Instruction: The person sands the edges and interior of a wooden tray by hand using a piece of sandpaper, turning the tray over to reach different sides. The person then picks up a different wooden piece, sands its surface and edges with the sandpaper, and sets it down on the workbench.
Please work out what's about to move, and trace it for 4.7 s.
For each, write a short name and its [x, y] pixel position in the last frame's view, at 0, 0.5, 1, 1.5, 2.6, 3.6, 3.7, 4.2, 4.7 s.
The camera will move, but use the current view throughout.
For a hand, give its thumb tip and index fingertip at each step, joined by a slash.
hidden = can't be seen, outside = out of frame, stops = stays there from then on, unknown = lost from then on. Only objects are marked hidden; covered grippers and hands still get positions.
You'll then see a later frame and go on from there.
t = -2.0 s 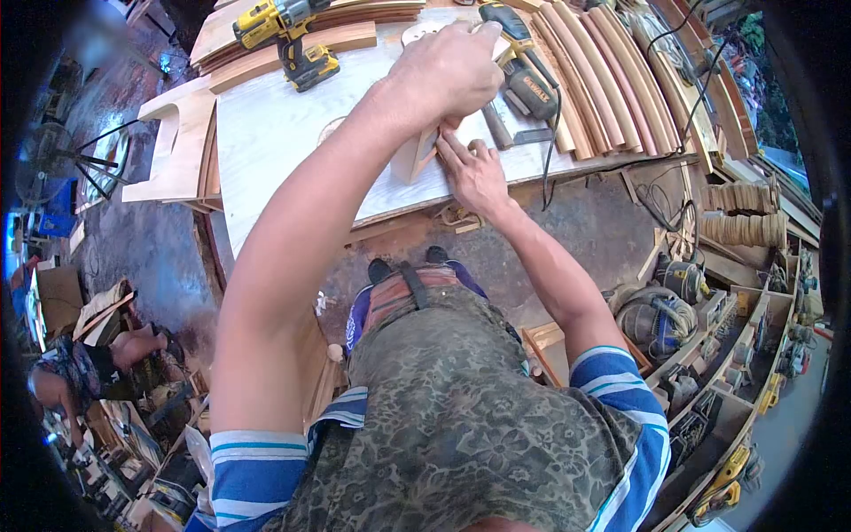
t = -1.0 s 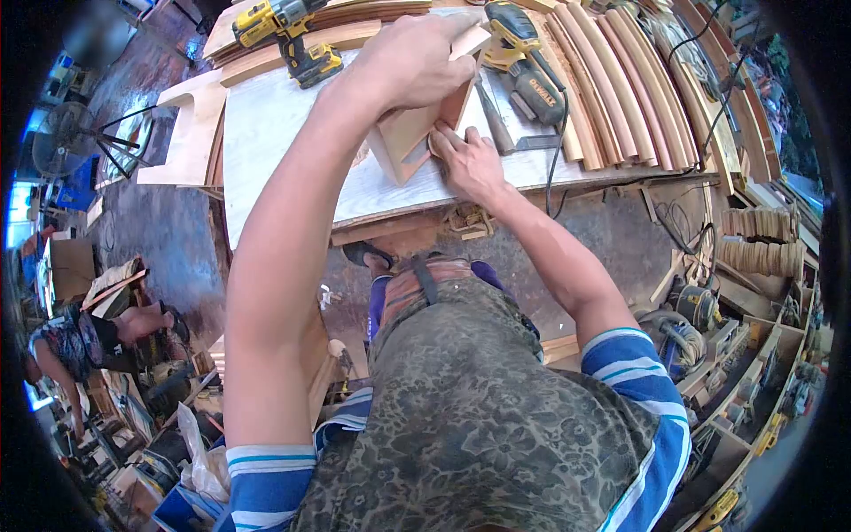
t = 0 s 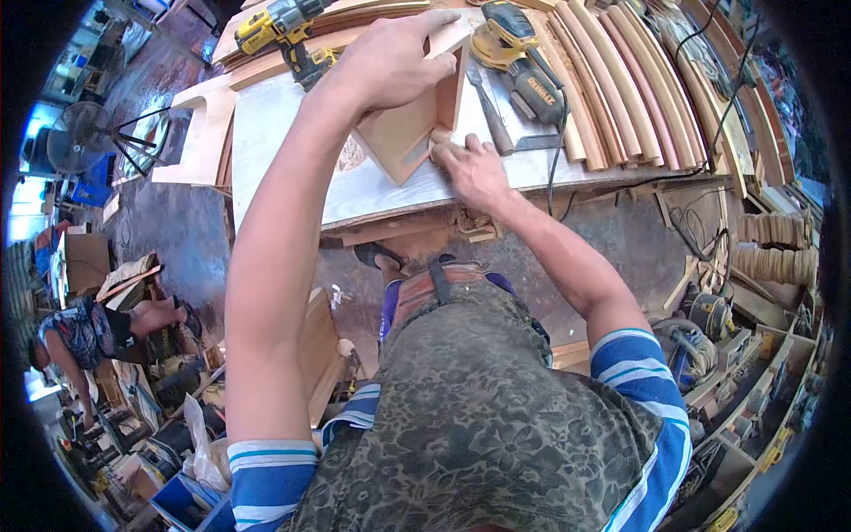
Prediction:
folded sandpaper disc: [437, 150] [449, 136] [436, 148] [433, 155] [447, 149] [436, 158] [448, 179] [441, 177] [431, 194]
right hand: [455, 171]/[441, 150] [460, 140]/[456, 132] [448, 161]/[440, 136] [446, 169]/[433, 138] [457, 156]/[448, 130] [431, 149]/[445, 143] [426, 153]/[446, 147] [421, 154]/[431, 157] [408, 177]/[433, 165]

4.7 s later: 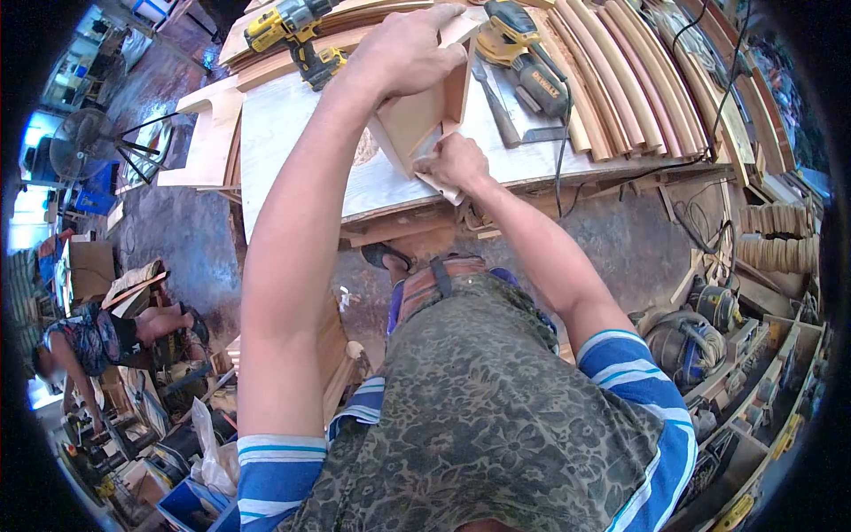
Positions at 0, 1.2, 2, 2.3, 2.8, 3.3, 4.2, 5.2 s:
shallow wooden tray with handle slots: [416, 112] [417, 111] [417, 111] [423, 106] [431, 101] [437, 100] [439, 96] [428, 100]
right hand: [419, 170]/[443, 158] [421, 164]/[443, 147] [426, 160]/[439, 149] [429, 160]/[437, 151] [418, 162]/[424, 149] [416, 162]/[426, 150] [418, 162]/[428, 152] [423, 157]/[439, 143]

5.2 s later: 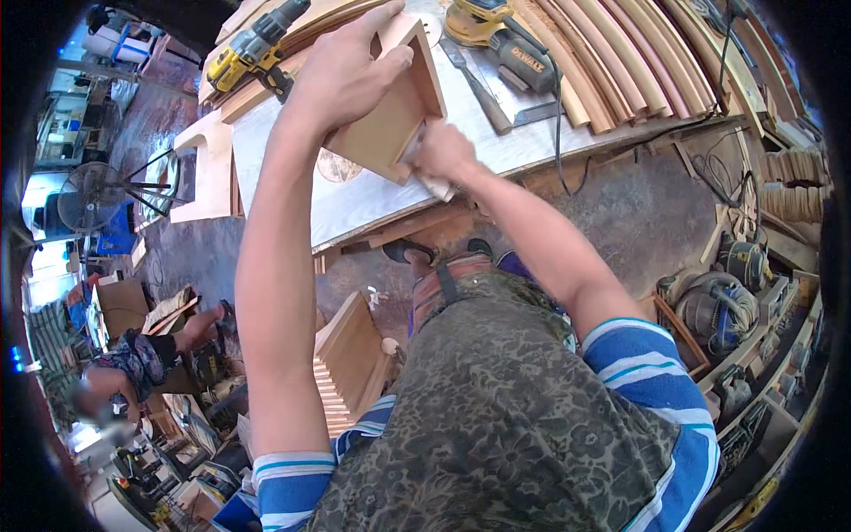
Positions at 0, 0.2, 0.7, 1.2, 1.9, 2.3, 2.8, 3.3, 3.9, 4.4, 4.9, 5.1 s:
folded sandpaper disc: [436, 184] [447, 166] [446, 172] [443, 180] [438, 182] [433, 179] [434, 174] [425, 177] [443, 154] [410, 160] stops
right hand: [409, 161]/[426, 143] [418, 147]/[439, 136] [423, 138]/[441, 134] [417, 151]/[436, 141] [409, 162]/[431, 151] [411, 159]/[422, 151] [411, 161]/[422, 154] [410, 162]/[416, 149] [452, 156]/[442, 142] [419, 172]/[406, 162] [415, 169]/[398, 167] [416, 172]/[398, 172]

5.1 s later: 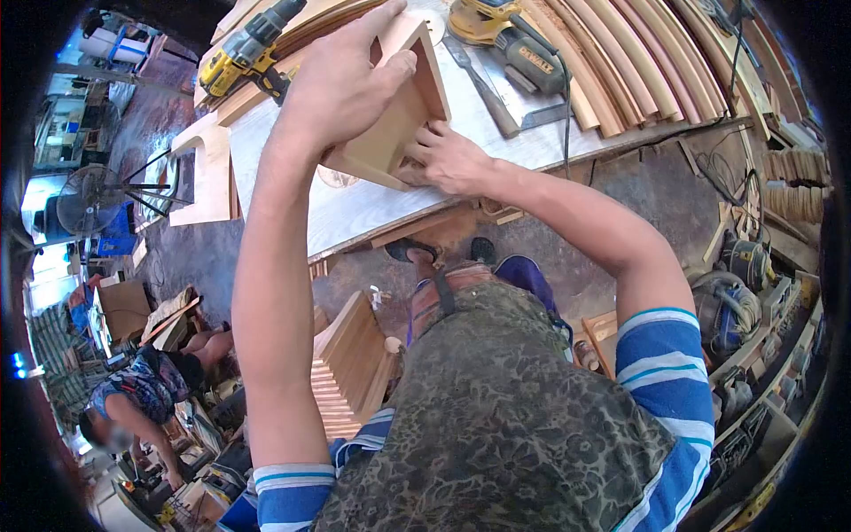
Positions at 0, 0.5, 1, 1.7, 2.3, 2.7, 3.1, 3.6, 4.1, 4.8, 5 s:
shallow wooden tray with handle slots: [395, 116] [397, 113] [395, 114] [394, 115] [377, 133] [378, 147] [371, 156] [375, 148] [376, 145] [373, 144] [371, 154]
folded sandpaper disc: [411, 169] [408, 167] [407, 169] [417, 157] [432, 135] [430, 132] [432, 131] [435, 131] [429, 156] [424, 161] [428, 138]
left hand: [408, 57]/[394, 6] [409, 53]/[395, 2] [404, 56]/[389, 6] [403, 53]/[391, 3] [405, 54]/[383, 5] [403, 51]/[383, 5] [394, 49]/[382, 18] [402, 49]/[384, 11] [404, 45]/[383, 4] [393, 48]/[376, 9] [396, 48]/[382, 17]
right hand: [421, 178]/[402, 177] [422, 173]/[406, 170] [417, 176]/[408, 175] [435, 161]/[418, 154] [450, 146]/[433, 123] [449, 144]/[431, 117] [450, 144]/[433, 118] [455, 145]/[436, 118] [447, 166]/[422, 140] [442, 168]/[439, 164] [443, 151]/[434, 144]

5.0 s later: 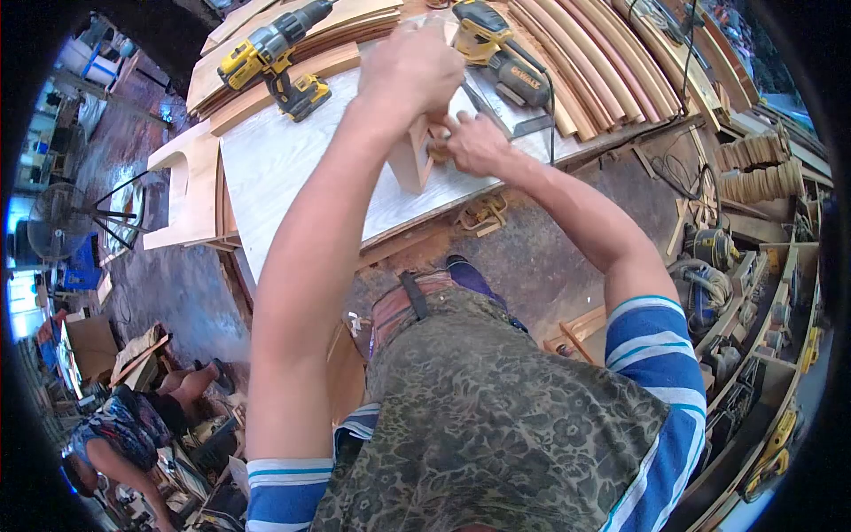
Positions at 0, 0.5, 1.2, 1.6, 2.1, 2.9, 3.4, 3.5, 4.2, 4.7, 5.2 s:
shallow wooden tray with handle slots: [412, 144] [417, 142] [424, 132] [422, 134] [420, 133] [419, 135] [419, 134] [419, 136] [420, 130] stops
folded sandpaper disc: [437, 144] [436, 156] [457, 151] [440, 140] [437, 135] [442, 137] [438, 134] [438, 142] [440, 143] [436, 128] [429, 147]
right hand: [452, 154]/[441, 149] [456, 158]/[432, 147] [472, 164]/[453, 138] [454, 149]/[439, 130] [450, 142]/[431, 123] [456, 149]/[440, 130] [453, 146]/[434, 125] [452, 154]/[435, 136] [454, 152]/[436, 130] [449, 136]/[432, 123] [440, 160]/[422, 144]

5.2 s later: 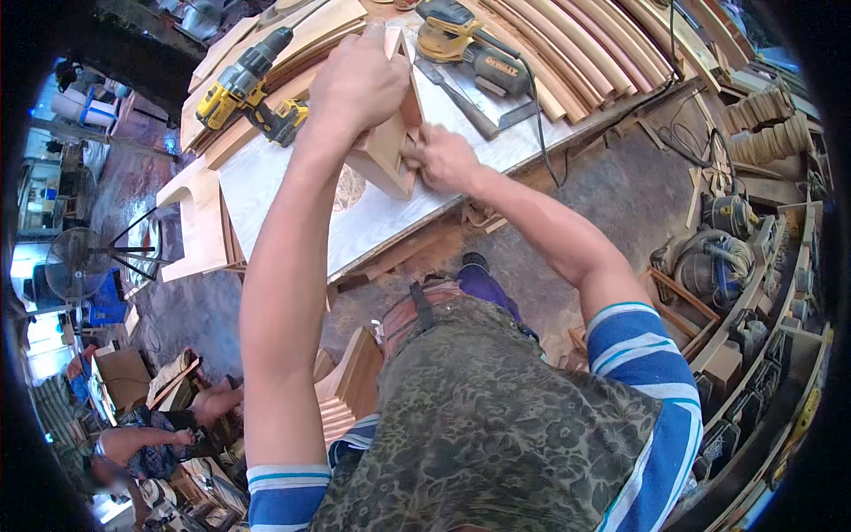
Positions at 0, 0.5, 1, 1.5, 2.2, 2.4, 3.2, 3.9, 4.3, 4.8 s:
shallow wooden tray with handle slots: [384, 141] [360, 126] [355, 176] [358, 193] [383, 211] [381, 211] [363, 209] [379, 129] [436, 171] [462, 97]
folded sandpaper disc: [412, 154] [454, 159] [464, 192] [462, 203] [470, 181] [467, 179] [476, 144] [472, 137] [472, 137] hidden
left hand: [395, 59]/[374, 38] [349, 71]/[326, 32] [298, 146]/[293, 109] [290, 172]/[281, 152] [312, 219]/[326, 225] [313, 223]/[325, 229] [293, 230]/[307, 229] [387, 218]/[380, 223] [461, 236]/[457, 229] [510, 221]/[506, 204]
right hand: [424, 165]/[404, 152] [445, 164]/[444, 152] [451, 189]/[459, 187] [450, 204]/[458, 199] [457, 189]/[465, 174] [455, 187]/[465, 174] [470, 151]/[473, 135] [423, 188]/[370, 126] [435, 81]/[431, 91] [483, 25]/[458, 23]

